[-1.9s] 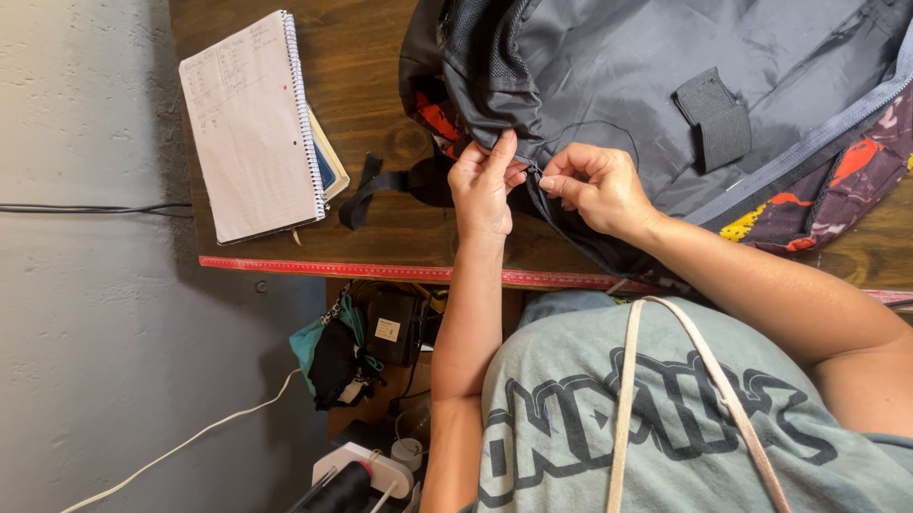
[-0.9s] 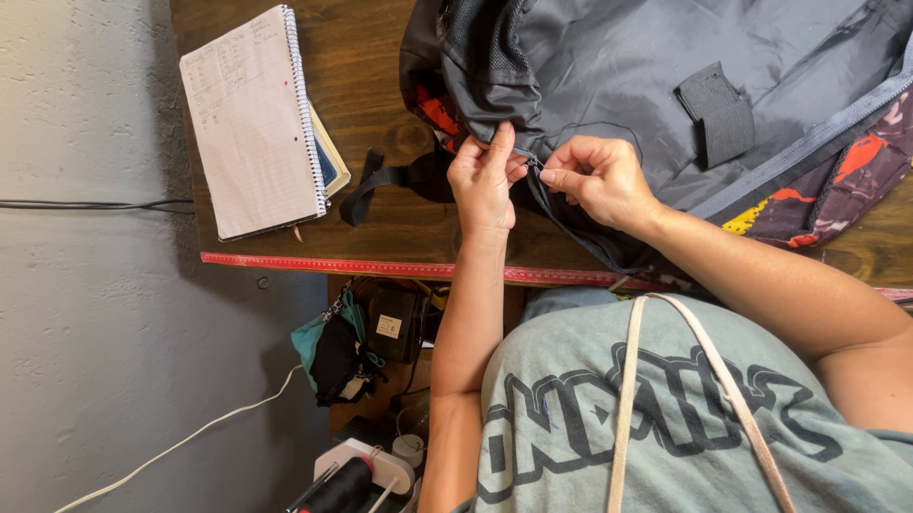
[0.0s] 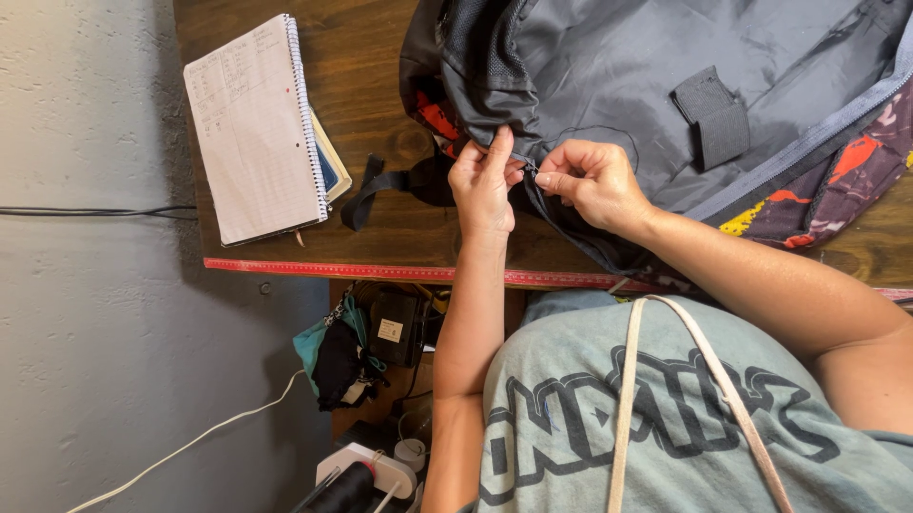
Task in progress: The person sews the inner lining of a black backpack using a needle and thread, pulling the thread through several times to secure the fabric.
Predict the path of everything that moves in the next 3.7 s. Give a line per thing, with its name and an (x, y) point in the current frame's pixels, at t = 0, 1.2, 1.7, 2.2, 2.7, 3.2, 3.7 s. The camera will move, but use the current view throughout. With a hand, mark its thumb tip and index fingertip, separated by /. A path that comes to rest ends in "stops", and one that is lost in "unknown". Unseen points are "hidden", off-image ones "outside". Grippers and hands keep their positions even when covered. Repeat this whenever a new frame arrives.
right hand: (539, 178)/(542, 177) (536, 173)/(541, 173) (536, 171)/(540, 172) (537, 171)/(542, 172) (532, 166)/(537, 167) (535, 169)/(543, 164) (532, 159)/(539, 157)

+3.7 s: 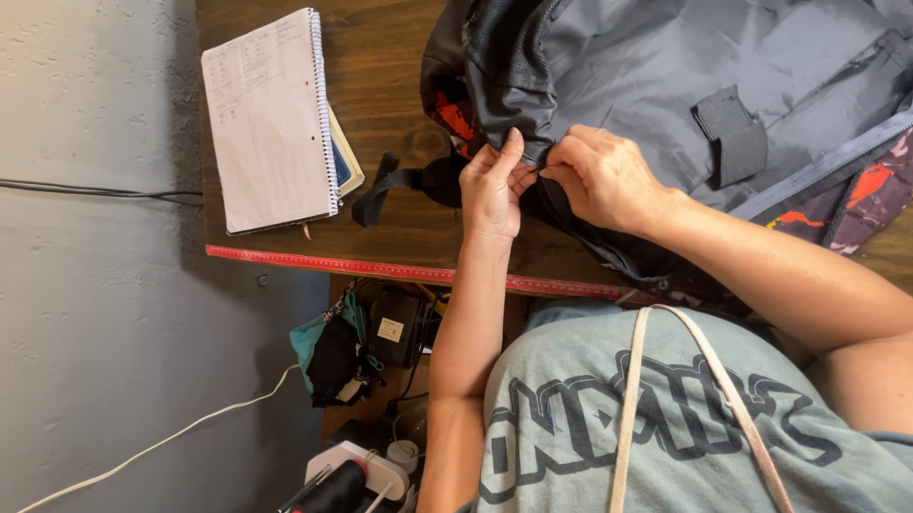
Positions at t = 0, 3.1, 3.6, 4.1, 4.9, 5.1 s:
black backpack with gray lining: (682, 114) (655, 99) (616, 114) (628, 135) (655, 126) (649, 128)
left hand: (521, 130)/(520, 153) (525, 177)/(534, 181) (559, 185)/(533, 160) (483, 191)/(531, 194) (551, 184)/(558, 205) (533, 173)/(553, 184)
right hand: (550, 165)/(557, 164) (509, 14)/(505, 4) unknown

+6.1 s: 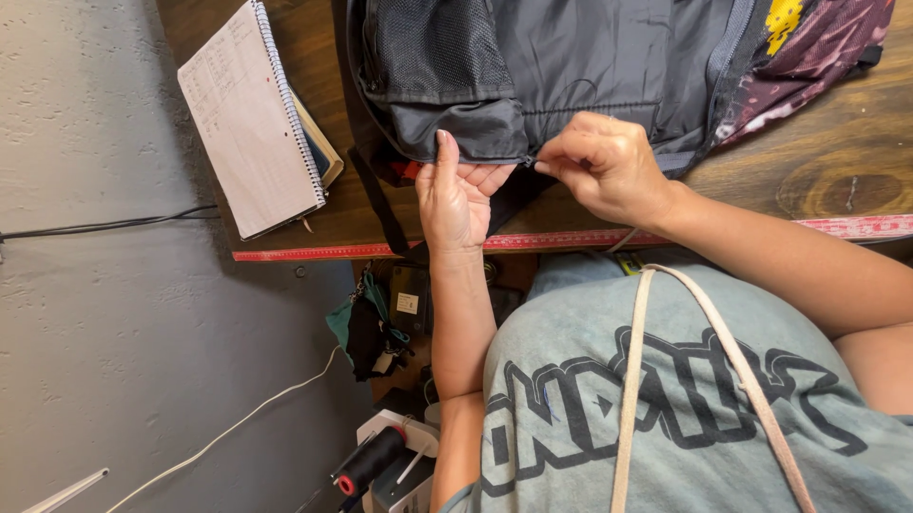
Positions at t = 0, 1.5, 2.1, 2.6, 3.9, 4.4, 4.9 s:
black backpack with gray lining: (593, 66) (597, 64) (596, 64) (592, 65) (583, 48) (588, 52) (591, 54)
sewing needle with black thread: (532, 162) (535, 166) (532, 165) (526, 165) (502, 139) hidden hidden
left hand: (444, 131)/(471, 131) (512, 129)/(496, 119) (509, 131)/(495, 121) (511, 134)/(497, 124) (494, 136)/(489, 111) (500, 139)/(493, 118) (491, 137)/(484, 119)
right hand: (541, 157)/(543, 162) (543, 168)/(550, 172) (535, 172)/(542, 171) (529, 170)/(537, 166) (511, 131)/(525, 129) outside (719, 44)/(694, 48)

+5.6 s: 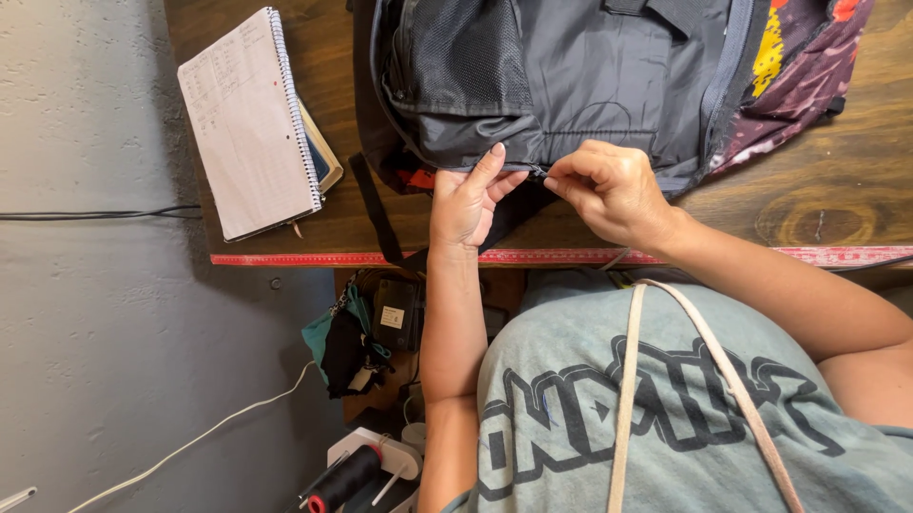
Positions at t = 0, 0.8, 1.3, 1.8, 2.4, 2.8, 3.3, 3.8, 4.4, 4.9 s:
black backpack with gray lining: (596, 81) (594, 80) (594, 82) (596, 79) (591, 26) (587, 36) (593, 87) stops
sewing needle with black thread: (539, 174) (535, 172) (534, 175) (528, 177) hidden hidden hidden (549, 196) (550, 187) (550, 179)
left hand: (500, 145)/(496, 129) (500, 147)/(496, 132) (507, 150)/(497, 129) (520, 159)/(501, 135) (520, 169)/(500, 135) (525, 156)/(503, 125) (524, 155)/(504, 133) (509, 155)/(500, 133) (512, 146)/(509, 129) (516, 143)/(507, 125)
right hand: (553, 178)/(555, 178) (538, 181)/(542, 179) (537, 178)/(542, 175) (531, 182)/(544, 165) (524, 193)/(523, 165) (515, 157)/(530, 160) (652, 154)/(604, 183) (575, 191)/(575, 190) unknown

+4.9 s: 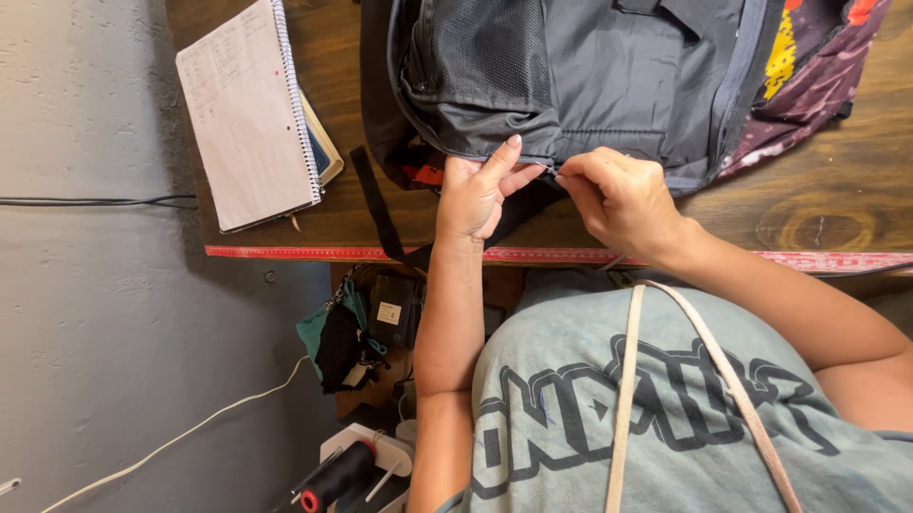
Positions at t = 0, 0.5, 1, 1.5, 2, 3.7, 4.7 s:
right hand: (567, 173)/(563, 177) (575, 167)/(572, 171) (574, 167)/(571, 169) (554, 171)/(556, 174) (556, 171)/(560, 171) (868, 199)/(910, 193) (573, 179)/(572, 183)

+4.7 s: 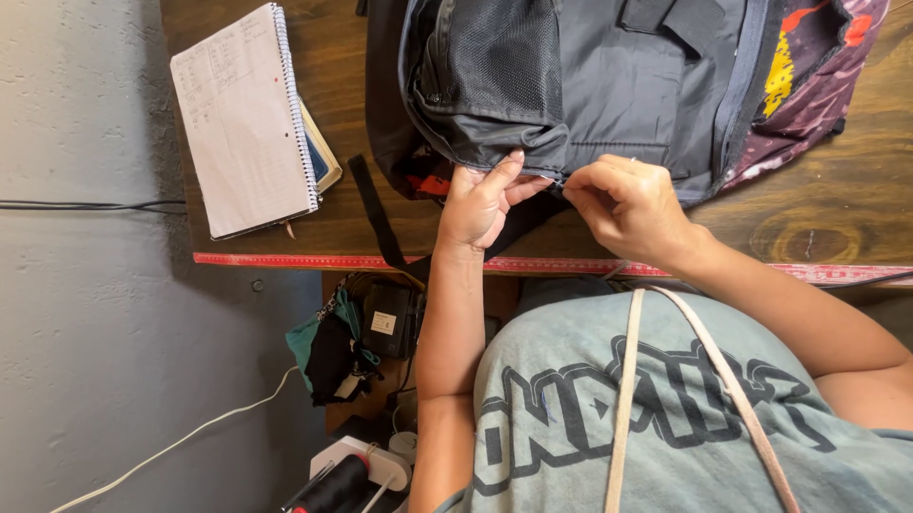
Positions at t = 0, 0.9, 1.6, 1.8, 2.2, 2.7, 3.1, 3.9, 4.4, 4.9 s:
sewing needle with black thread: (559, 184) (557, 182) (547, 182) (547, 181) (536, 178) (521, 172) hidden hidden (562, 195) (567, 186)
left hand: (519, 156)/(519, 139) (521, 153)/(518, 131) (522, 156)/(519, 130) (527, 157)/(522, 130) (528, 164)/(523, 136) (534, 160)/(537, 139) (528, 162)/(528, 139) (527, 147)/(523, 130) (534, 144)/(533, 139) (534, 143)/(532, 136)
right hand: (570, 187)/(570, 191) (564, 188)/(565, 194) (550, 186)/(556, 185) (553, 188)/(562, 178) (552, 185)/(554, 159) (535, 167)/(536, 160) (526, 103)/(532, 119) unknown

